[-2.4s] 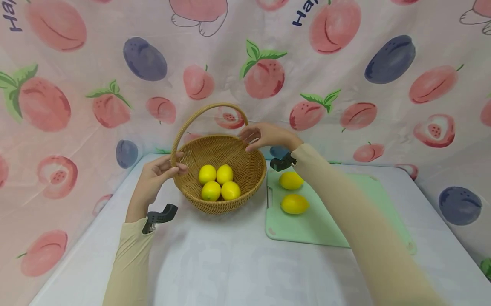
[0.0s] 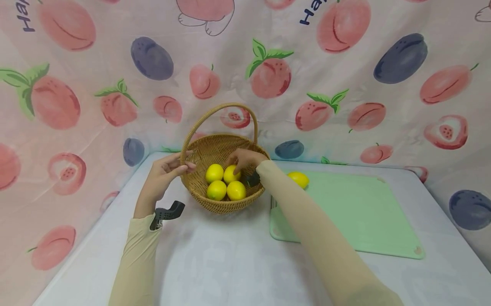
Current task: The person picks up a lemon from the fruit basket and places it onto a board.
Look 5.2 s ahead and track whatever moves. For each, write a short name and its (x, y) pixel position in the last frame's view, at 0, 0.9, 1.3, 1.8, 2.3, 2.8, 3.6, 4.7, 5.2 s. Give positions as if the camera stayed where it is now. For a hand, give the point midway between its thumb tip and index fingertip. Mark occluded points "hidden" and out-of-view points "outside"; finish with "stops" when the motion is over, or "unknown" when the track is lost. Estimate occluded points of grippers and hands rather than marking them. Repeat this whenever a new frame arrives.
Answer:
yellow lemon: (232, 174) (231, 175) (231, 175) (231, 176) (232, 174) (234, 168) (230, 160) (243, 162) (267, 161)
left hand: (192, 160) (194, 161) (195, 161) (194, 161) (194, 161) (189, 159) (186, 159) (183, 157) (182, 157)
right hand: (231, 169) (232, 173) (232, 173) (232, 174) (233, 171) (234, 165) (231, 159) (246, 160) (270, 160)

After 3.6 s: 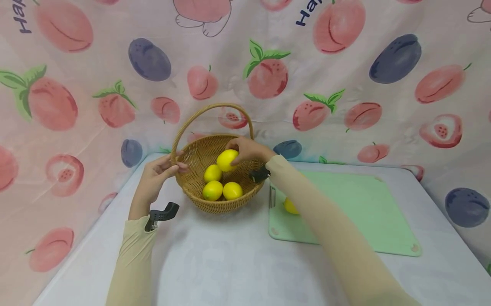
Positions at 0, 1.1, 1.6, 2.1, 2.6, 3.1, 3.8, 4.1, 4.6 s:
yellow lemon: (228, 161) (241, 162) (265, 161) (295, 160) (314, 164) (323, 169) (326, 175) (326, 178) (326, 181)
right hand: (229, 159) (244, 160) (267, 159) (298, 160) (316, 163) (325, 167) (328, 173) (329, 176) (328, 179)

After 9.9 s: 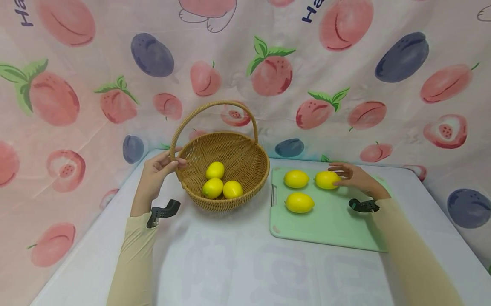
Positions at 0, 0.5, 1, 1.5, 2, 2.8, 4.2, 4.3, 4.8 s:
right hand: (331, 174) (331, 158) (315, 148) (286, 146) (255, 152) (225, 164) (230, 182) (231, 183) (231, 188)

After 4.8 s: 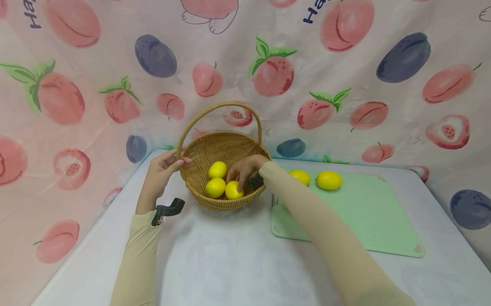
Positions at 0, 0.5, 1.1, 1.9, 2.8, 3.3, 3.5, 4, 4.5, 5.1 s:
yellow lemon: (235, 190) (234, 190) (233, 190) (236, 188) (237, 179) (234, 173) (231, 170) (227, 169) (227, 169) (226, 159)
right hand: (233, 188) (234, 187) (233, 187) (234, 185) (234, 177) (232, 171) (231, 169) (228, 167) (228, 166) (227, 157)

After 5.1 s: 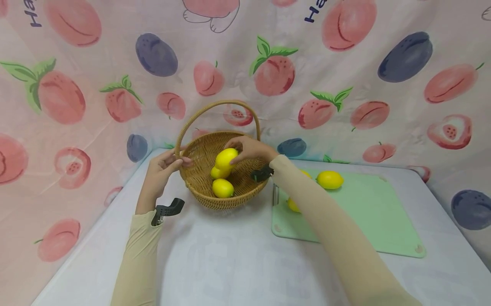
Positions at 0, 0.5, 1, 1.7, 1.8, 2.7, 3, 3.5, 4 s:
yellow lemon: (226, 159) (230, 154) (240, 155) (269, 163) (274, 164) (314, 174) (325, 178) (335, 188) (333, 197)
right hand: (228, 157) (232, 152) (243, 152) (272, 162) (276, 162) (318, 173) (328, 176) (338, 187) (337, 194)

